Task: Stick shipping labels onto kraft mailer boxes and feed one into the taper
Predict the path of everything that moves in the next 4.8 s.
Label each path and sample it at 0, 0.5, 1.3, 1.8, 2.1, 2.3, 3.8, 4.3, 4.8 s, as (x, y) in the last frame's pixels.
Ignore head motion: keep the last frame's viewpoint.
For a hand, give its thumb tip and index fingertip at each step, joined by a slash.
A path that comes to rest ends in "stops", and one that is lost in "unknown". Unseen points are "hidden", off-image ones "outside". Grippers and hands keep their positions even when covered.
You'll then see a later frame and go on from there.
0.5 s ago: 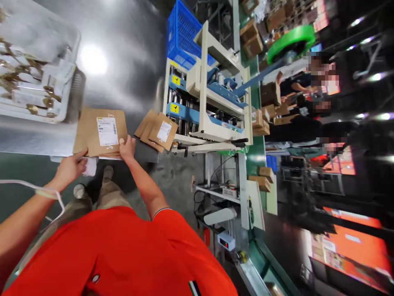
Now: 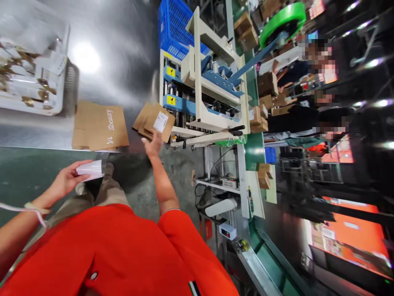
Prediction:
strip of white shipping labels: (90, 170) (82, 181) (105, 163) (109, 159) (108, 161) (105, 159) (94, 160) (87, 169) (79, 178)
flat kraft mailer box: (106, 127) (106, 127) (106, 127) (106, 127) (106, 127) (106, 127) (106, 127) (156, 121) (162, 123)
left hand: (93, 178)/(92, 164) (71, 167)/(67, 166) (112, 162)/(105, 157) (114, 160)/(108, 155) (113, 161)/(108, 156) (109, 158)/(102, 151) (92, 158)/(91, 151) unknown
right hand: (143, 139)/(147, 134) (87, 176)/(89, 169) (112, 159)/(108, 161) (116, 151)/(115, 153) (116, 134)/(114, 133) (111, 154)/(110, 149) (105, 126)/(109, 115) (159, 134)/(162, 130) unknown

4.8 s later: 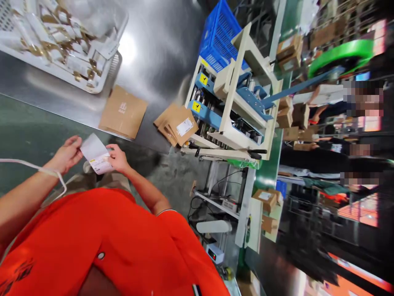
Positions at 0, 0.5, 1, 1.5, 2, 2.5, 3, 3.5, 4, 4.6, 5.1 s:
strip of white shipping labels: (97, 155) (103, 153) (116, 139) (99, 146) (111, 143) (104, 150) (103, 156) (113, 144) (112, 143) (106, 138) (111, 144)
flat kraft mailer box: (124, 113) (124, 113) (124, 113) (124, 113) (131, 116) (179, 124) (179, 124) (179, 124) (179, 124) (179, 124) hidden
flat kraft mailer box: hidden hidden hidden hidden hidden (123, 112) (123, 112) (123, 112) (123, 112) (123, 113) (154, 120)
white shipping label: hidden hidden (125, 116) (127, 109) (132, 116) (179, 125) (179, 125) (179, 125) (179, 125) (179, 125) hidden
left hand: (85, 141)/(81, 135) (108, 154)/(105, 146) (118, 145)/(116, 146) (101, 145)/(100, 147) (113, 136)/(112, 130) (107, 152)/(105, 138) (105, 153)/(101, 144) (116, 148)/(114, 146) (109, 147)/(106, 147) (105, 129)/(103, 121) (114, 153)/(113, 140)

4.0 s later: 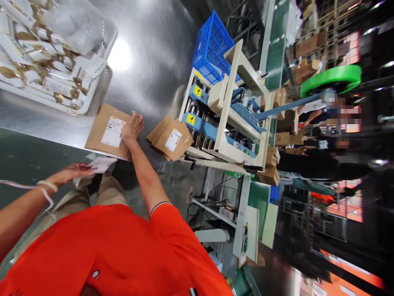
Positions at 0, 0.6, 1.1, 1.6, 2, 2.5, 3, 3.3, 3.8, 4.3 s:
strip of white shipping labels: (100, 164) (93, 159) (97, 170) (85, 185) (93, 181) (103, 166) (88, 171) (92, 159) (95, 166) (89, 179)
flat kraft mailer box: (111, 132) (113, 130) (147, 136) (173, 140) (173, 140) (173, 140) (173, 140) (173, 140) hidden hidden
flat kraft mailer box: hidden hidden (113, 131) (113, 131) (113, 131) (113, 131) (113, 131) (115, 129) (169, 132) (173, 141)
white shipping label: hidden hidden hidden hidden hidden (115, 138) (116, 130) (115, 131) (169, 133) (173, 141)
left hand: (96, 170)/(94, 168) (92, 150)/(90, 140) (100, 181)/(101, 164) (72, 162)/(69, 158) (95, 176)/(93, 166) (107, 168)/(107, 167) (92, 169)/(90, 171) (91, 155)/(86, 140) (100, 172)/(99, 160) unknown
right hand: (126, 123)/(129, 115) (128, 141)/(132, 138) unknown

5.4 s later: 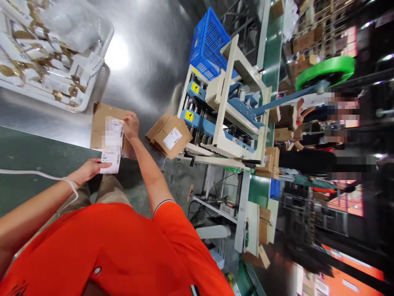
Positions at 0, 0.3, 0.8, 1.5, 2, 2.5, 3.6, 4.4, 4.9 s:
strip of white shipping labels: (110, 161) (110, 164) (89, 162) (89, 166) (87, 179) (105, 168) (93, 161) (134, 142) (134, 148)
flat kraft mailer box: (113, 131) (113, 131) (112, 127) (171, 137) (171, 137) (171, 137) (171, 137) hidden hidden
flat kraft mailer box: hidden hidden hidden (112, 127) (112, 127) (112, 127) (112, 125) (177, 137) (173, 139)
stack of flat kraft mailer boxes: (167, 136) (167, 136) (167, 136) (167, 136) (167, 136) (167, 136) (167, 136) (171, 136) (174, 131)
white shipping label: (114, 132) (113, 128) (114, 127) (171, 137) (171, 137) (171, 137) (171, 137) hidden hidden
left hand: (114, 166)/(112, 162) (105, 167)/(104, 168) (93, 150)/(90, 138) (93, 167)/(92, 148) (83, 160)/(78, 152) (106, 164)/(104, 156) (93, 150)/(91, 145) (155, 126)/(148, 126) (159, 137)/(158, 125)
right hand: (123, 122)/(122, 122) (123, 118)/(123, 108) (127, 132)/(133, 126) (140, 151)/(145, 143) (91, 167)/(90, 159) (112, 154)/(109, 154) (124, 123)/(128, 113) (182, 145)/(182, 146) (167, 148)/(173, 140)

